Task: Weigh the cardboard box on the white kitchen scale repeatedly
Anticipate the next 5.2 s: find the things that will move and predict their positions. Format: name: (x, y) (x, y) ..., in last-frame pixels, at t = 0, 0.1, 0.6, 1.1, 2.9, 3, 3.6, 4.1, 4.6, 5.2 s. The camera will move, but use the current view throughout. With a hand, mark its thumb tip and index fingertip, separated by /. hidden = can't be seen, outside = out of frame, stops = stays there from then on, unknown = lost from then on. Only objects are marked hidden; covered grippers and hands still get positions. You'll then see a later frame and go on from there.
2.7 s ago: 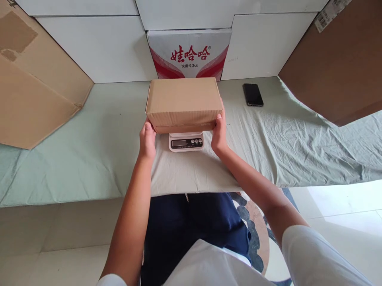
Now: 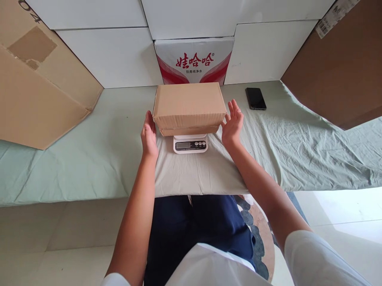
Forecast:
small brown cardboard box: (190, 108) (190, 108) (190, 108) (190, 108) (188, 90) (188, 90) (187, 91) (187, 91) (187, 91) (186, 95)
left hand: (143, 125)/(150, 109) (144, 125)/(151, 109) (145, 125)/(152, 109) (147, 125)/(153, 109) (161, 93)/(166, 91) (160, 92)/(166, 90) (157, 92)/(163, 89) (146, 90)/(155, 87) (157, 93)/(168, 92) (146, 113)/(159, 101)
right hand: (239, 109)/(232, 99) (238, 109)/(231, 99) (236, 109)/(228, 100) (236, 109)/(226, 101) (214, 85)/(213, 79) (215, 84)/(213, 79) (215, 83)/(214, 78) (226, 83)/(222, 82) (210, 88)/(205, 86) (212, 105)/(211, 87)

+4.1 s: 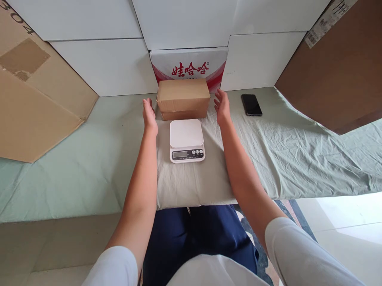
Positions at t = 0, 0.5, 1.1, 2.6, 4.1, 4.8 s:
small brown cardboard box: (183, 98) (183, 99) (182, 104) (184, 119) stops
left hand: (141, 99)/(150, 95) (153, 101)/(164, 100) (140, 124)/(154, 111) (145, 139)/(158, 125) (135, 138)/(146, 119) (144, 139)/(154, 123)
right hand: (222, 91)/(217, 89) (206, 97)/(201, 94) (208, 115)/(207, 96) (210, 131)/(211, 112) (231, 120)/(228, 109) (215, 130)/(216, 111)

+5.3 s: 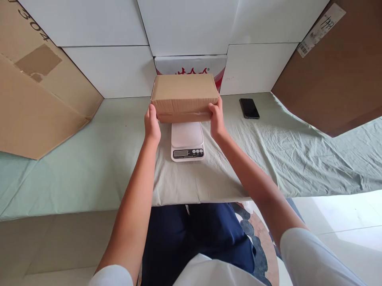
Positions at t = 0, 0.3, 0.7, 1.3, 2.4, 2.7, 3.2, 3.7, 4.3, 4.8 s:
small brown cardboard box: (185, 98) (183, 99) (185, 103) (184, 103) (184, 103) (184, 103) (184, 103) (181, 92) (187, 119) (187, 120)
left hand: (149, 107)/(161, 102) (155, 106)/(164, 102) (156, 106)/(167, 104) (141, 105)/(152, 103) (136, 105)/(150, 101) (140, 104)/(153, 102) (152, 105)/(162, 103) (150, 105)/(158, 99) (150, 144)/(160, 127) (151, 142)/(160, 126)
right hand: (211, 104)/(212, 89) (206, 100)/(207, 93) (205, 103)/(206, 97) (215, 100)/(214, 97) (212, 104)/(212, 99) unknown

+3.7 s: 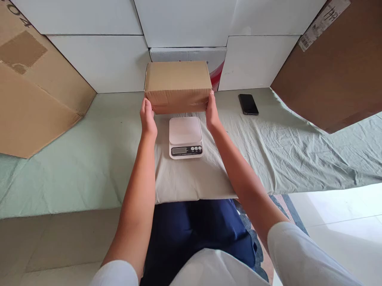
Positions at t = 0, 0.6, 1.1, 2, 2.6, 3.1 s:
small brown cardboard box: (178, 87) (185, 115) stops
left hand: (146, 100)/(155, 94) (147, 141)/(157, 123) (147, 139)/(157, 122) (140, 139)/(144, 120) (137, 139)/(145, 121) (141, 141)/(152, 121)
right hand: (214, 89)/(200, 82) (221, 127)/(214, 112) (219, 126)/(213, 111) (228, 123)/(226, 110) (225, 123)/(219, 112) (225, 123)/(216, 112)

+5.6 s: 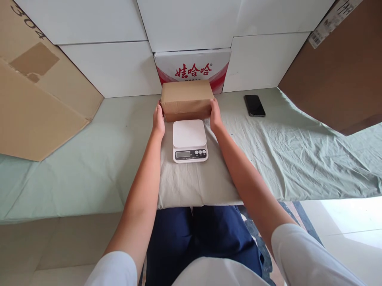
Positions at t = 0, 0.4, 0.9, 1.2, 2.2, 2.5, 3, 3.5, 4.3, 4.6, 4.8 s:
small brown cardboard box: (187, 100) (187, 100) (185, 87) (190, 104) (190, 120) stops
left hand: (157, 103)/(163, 99) (160, 104)/(169, 102) (149, 99)/(160, 91) (149, 121)/(162, 109) (154, 142)/(165, 127) (155, 142)/(165, 127) (155, 141)/(164, 126) (152, 141)/(157, 123) (141, 138)/(149, 121) unknown
right hand: (212, 99)/(207, 95) (209, 99)/(206, 98) (214, 88)/(208, 81) (219, 114)/(216, 100) (216, 133)/(216, 116) (215, 134)/(216, 116) (216, 133)/(216, 115) (225, 131)/(229, 112) (235, 124)/(239, 112) stops

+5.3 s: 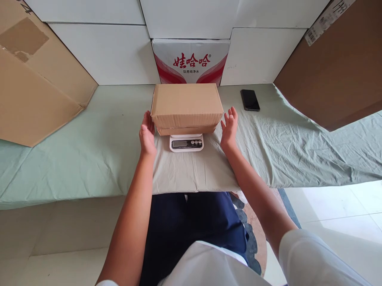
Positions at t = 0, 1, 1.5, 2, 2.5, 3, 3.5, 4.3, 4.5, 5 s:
small brown cardboard box: (187, 109) (187, 109) (187, 109) (188, 109) (185, 85) (185, 90) (184, 92) (184, 92) (184, 92) (182, 83)
left hand: (139, 126)/(148, 111) (139, 126)/(149, 110) (143, 132)/(151, 113) (151, 132)/(157, 112) (146, 99)/(156, 86) (156, 95)/(163, 91) (142, 93)/(155, 89) (153, 95)/(163, 91) (154, 95)/(164, 92) (149, 91)/(159, 86)
right hand: (230, 116)/(232, 107) (224, 117)/(227, 107) (227, 117)/(225, 103) (225, 113)/(214, 103) (220, 90)/(211, 80) unknown

